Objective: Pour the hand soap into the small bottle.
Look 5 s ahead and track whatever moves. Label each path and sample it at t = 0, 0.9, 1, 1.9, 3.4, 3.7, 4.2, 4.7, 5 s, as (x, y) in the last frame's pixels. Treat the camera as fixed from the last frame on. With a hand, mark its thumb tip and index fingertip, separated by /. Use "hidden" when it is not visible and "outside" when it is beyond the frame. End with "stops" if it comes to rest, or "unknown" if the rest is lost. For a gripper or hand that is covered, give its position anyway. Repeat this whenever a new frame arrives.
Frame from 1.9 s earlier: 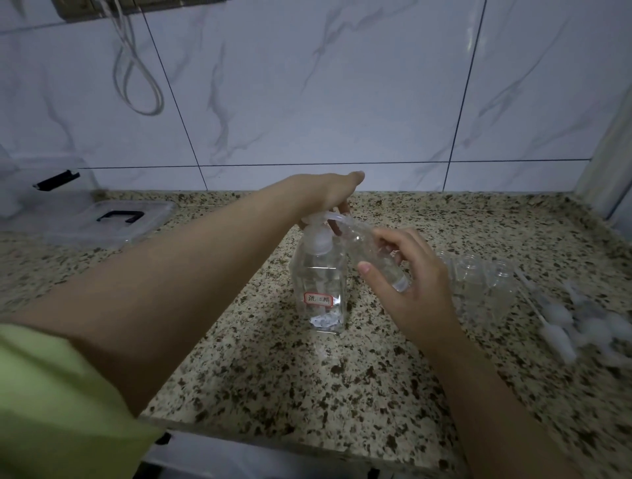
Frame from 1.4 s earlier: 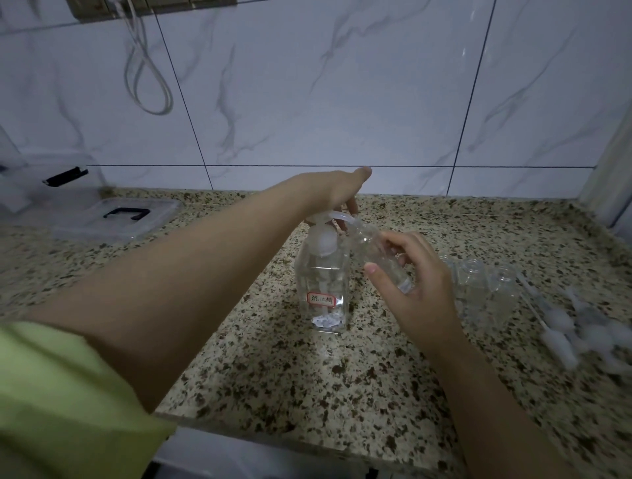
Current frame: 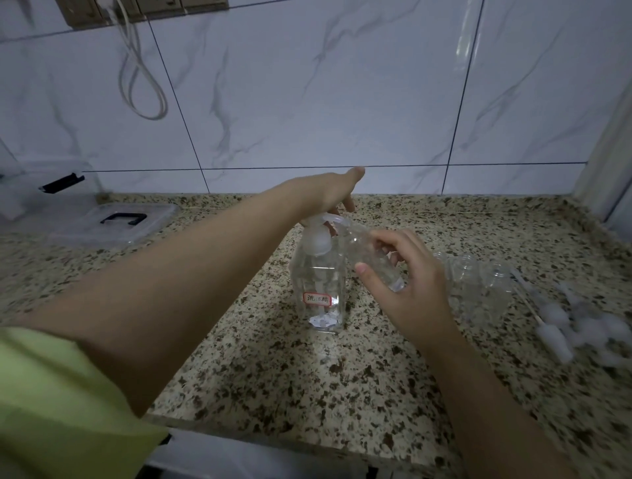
left hand: (361, 164)/(356, 211) (356, 165)/(348, 208) (358, 164)/(346, 205) (358, 164)/(349, 208) (359, 166)/(350, 213) (359, 167)/(353, 216) (364, 167)/(348, 218) stops

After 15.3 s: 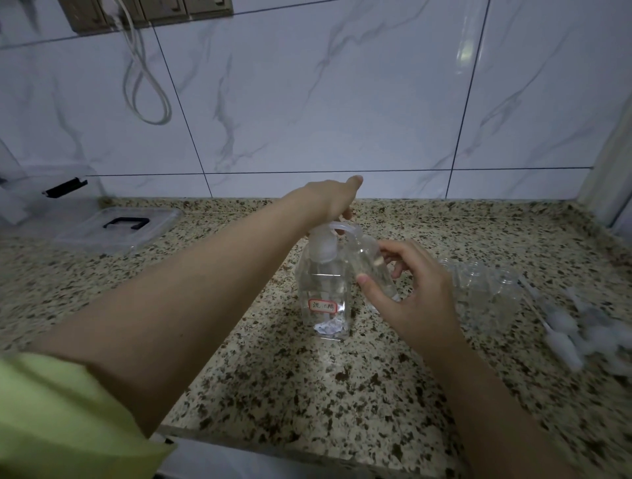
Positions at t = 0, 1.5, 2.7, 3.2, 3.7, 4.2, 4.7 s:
left hand: (358, 175)/(351, 223) (359, 173)/(351, 218) (360, 171)/(351, 216) (361, 174)/(347, 200) (359, 171)/(347, 199) (359, 173)/(343, 194) (362, 172)/(345, 193)

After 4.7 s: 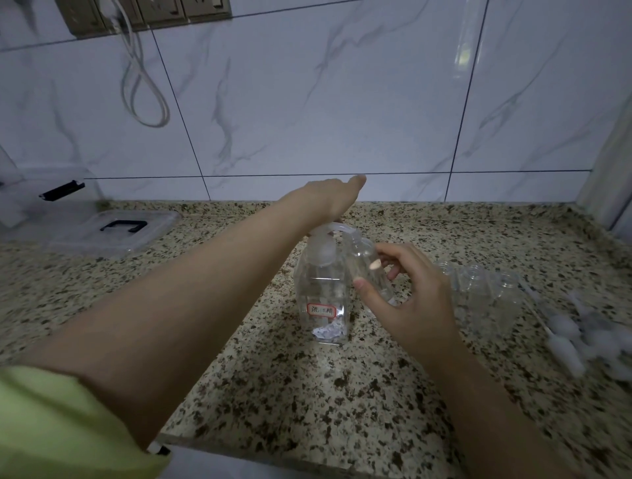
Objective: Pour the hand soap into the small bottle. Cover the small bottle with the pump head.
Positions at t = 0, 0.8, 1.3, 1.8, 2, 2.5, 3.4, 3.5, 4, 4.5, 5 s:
small clear plastic bottle: (367, 268) (378, 263) (415, 244) (447, 273) (471, 305) (500, 352) (488, 360) (487, 359) (481, 358) (472, 353) (469, 350)
small white pump head with tube: (564, 353) (564, 353) (564, 353) hidden hidden hidden (564, 350) (560, 348) (606, 327) outside (608, 246)
left hand: (360, 174)/(343, 196) (354, 169)/(354, 209) (356, 182)/(355, 183) (422, 196)/(440, 186) (429, 239)/(456, 227) (461, 378)/(470, 332) (509, 390)/(493, 351) (508, 390)/(489, 350) (502, 390)/(477, 344) (491, 380)/(469, 328) (486, 379)/(467, 324)
right hand: (360, 278)/(369, 249) (367, 273)/(381, 244) (400, 250)/(426, 225) (429, 277)/(457, 250) (456, 302)/(484, 278) (485, 359)/(509, 331) (551, 349)/(574, 337) (555, 353)/(570, 341) (598, 323)/(614, 310) outside (609, 252)/(609, 216)

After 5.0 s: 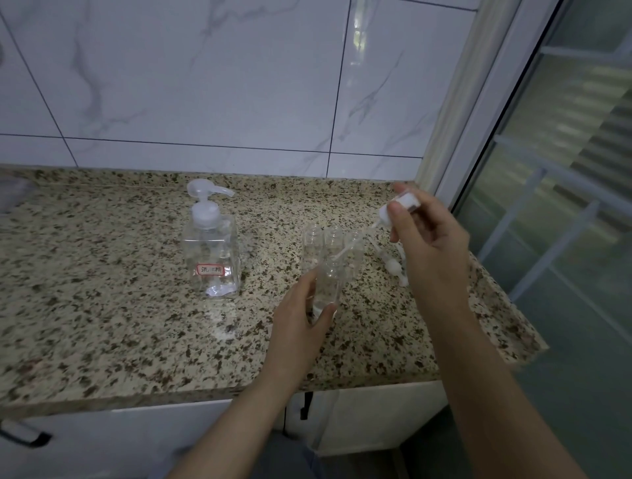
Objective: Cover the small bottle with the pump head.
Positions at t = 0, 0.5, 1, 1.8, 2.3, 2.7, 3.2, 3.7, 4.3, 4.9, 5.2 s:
small clear plastic bottle: (327, 287) (327, 289) (327, 289) (330, 287) (329, 287) (328, 288) (330, 286) (380, 273) (375, 247) (377, 241) (377, 241)
small white pump head with tube: (397, 207) (335, 252) (335, 250) (335, 254) (336, 253) (335, 254) (338, 255) (394, 245) (383, 217) stops
small clear plastic bottle: (312, 251) (312, 251) (312, 251) (312, 251) (312, 251) (312, 251) (312, 251) (312, 251) (312, 251) (312, 251) (300, 265)
left hand: (336, 305)/(326, 269) (336, 302)/(327, 266) (335, 302)/(326, 266) (338, 305)/(327, 265) (340, 302)/(330, 263) (336, 302)/(328, 263) (338, 304)/(331, 263) (338, 309)/(329, 265) (327, 304)/(326, 272) (304, 299)/(305, 266) (305, 300)/(290, 260)
right hand: (392, 210)/(395, 188) (340, 255)/(335, 208) (319, 262)/(337, 250) (385, 244)/(348, 235) (382, 254)/(367, 243) (329, 268)/(333, 244) (328, 269)/(333, 250) (374, 269)/(385, 248) (370, 240)/(385, 220) (305, 243)/(302, 205) (285, 265)/(291, 229)

